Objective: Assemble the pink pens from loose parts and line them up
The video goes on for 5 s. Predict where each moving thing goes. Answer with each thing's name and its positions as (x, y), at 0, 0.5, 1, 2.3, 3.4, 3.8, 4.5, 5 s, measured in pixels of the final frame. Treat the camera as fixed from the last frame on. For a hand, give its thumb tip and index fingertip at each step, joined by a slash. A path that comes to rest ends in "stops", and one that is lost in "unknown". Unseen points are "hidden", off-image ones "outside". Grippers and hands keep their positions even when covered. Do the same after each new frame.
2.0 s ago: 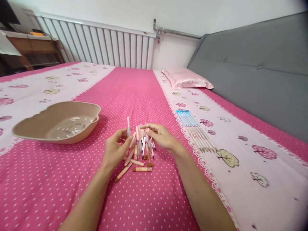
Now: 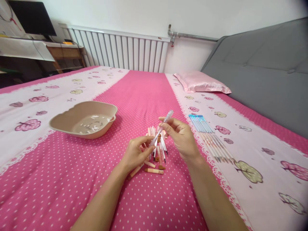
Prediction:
translucent pink pen barrel: (167, 119) (164, 121) (160, 123) (155, 124) stops
right hand: (162, 124)/(159, 119) (159, 125)/(156, 121) (157, 128)/(153, 122) (154, 133)/(153, 122) (151, 135)/(153, 125) (155, 131)/(153, 119) (152, 136)/(153, 123) (156, 130)/(154, 119)

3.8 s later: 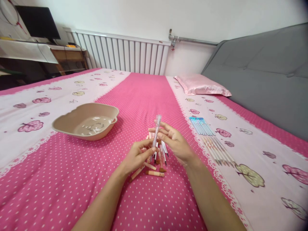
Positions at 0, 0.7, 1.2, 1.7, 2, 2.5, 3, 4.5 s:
left hand: (157, 149)/(161, 141) (159, 152)/(160, 147) (158, 150)/(161, 143) stops
right hand: (157, 133)/(154, 121) (153, 138)/(155, 125) (158, 133)/(155, 122) (156, 137)/(156, 126) (154, 138)/(155, 126) (156, 136)/(154, 126) (153, 138)/(155, 125) (153, 138)/(152, 126)

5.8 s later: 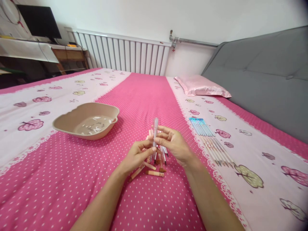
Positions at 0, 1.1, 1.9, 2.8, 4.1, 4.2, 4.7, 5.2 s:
pink pen grip section with white refill: (154, 144) (153, 146) (149, 143) (141, 139) (144, 148) (144, 149) (144, 150) (142, 151)
translucent pink pen barrel: (155, 128) (153, 130) (148, 128) (135, 126) (134, 134) stops
left hand: (158, 149)/(161, 148) (159, 151)/(157, 149) (157, 146)/(151, 147) (149, 140)/(147, 140) (134, 129)/(140, 127) (134, 130)/(140, 128) (131, 128)/(135, 127) (132, 129)/(136, 128)
right hand: (154, 140)/(153, 127) (150, 142)/(149, 133) (149, 141)/(150, 128) (142, 147)/(149, 143) (143, 152)/(148, 150) (143, 153)/(149, 151) (145, 153)/(148, 156) (144, 155)/(146, 155)

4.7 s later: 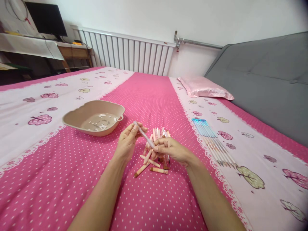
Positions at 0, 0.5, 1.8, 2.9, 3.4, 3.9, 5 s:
pink pen grip section with white refill: (153, 145) (151, 146) (253, 161) (241, 160) (241, 161) (236, 164) (236, 164)
translucent pink pen barrel: (141, 131) (141, 132) (248, 149) (230, 159) (231, 159) (227, 163) (227, 163)
left hand: (139, 125)/(142, 124) (140, 126)/(143, 126) (140, 125)/(141, 125) (139, 124)/(142, 126) (139, 124)/(141, 125) (138, 127)/(140, 128) (142, 130)/(142, 132)
right hand: (152, 149)/(154, 152) (151, 151)/(152, 151) (241, 155)/(241, 155) (236, 153)/(234, 153) (238, 154)/(238, 155) unknown

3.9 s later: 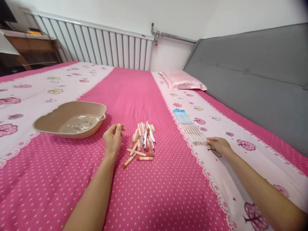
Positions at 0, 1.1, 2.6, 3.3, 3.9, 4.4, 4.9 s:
translucent pink pen grip section: hidden hidden hidden (141, 143) (140, 132) (136, 131) (137, 131)
left hand: (121, 125)/(124, 126) (126, 127)/(126, 129) (135, 140)/(140, 143) (134, 140)/(139, 143) (141, 134)/(141, 130) (138, 132)/(138, 130) (139, 132)/(138, 131)

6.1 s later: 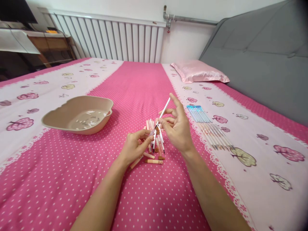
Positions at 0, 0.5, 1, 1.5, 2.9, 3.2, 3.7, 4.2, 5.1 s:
translucent pink pen grip section: (152, 133) (151, 133) (150, 132) (148, 131) (135, 124) stops
white pen refill: (164, 110) (159, 113) (154, 117) (149, 123) (133, 115) stops
left hand: (155, 138)/(155, 136) (153, 136)/(155, 135) (153, 135)/(155, 133) (151, 133)/(154, 134) (137, 124)/(139, 124) stops
right hand: (161, 119)/(173, 94) (156, 122)/(165, 97) (155, 124)/(155, 103) (153, 124)/(147, 114) (161, 132)/(155, 132) (162, 131)/(155, 131) (153, 137)/(148, 138) (156, 134)/(152, 137) (157, 130)/(156, 131)

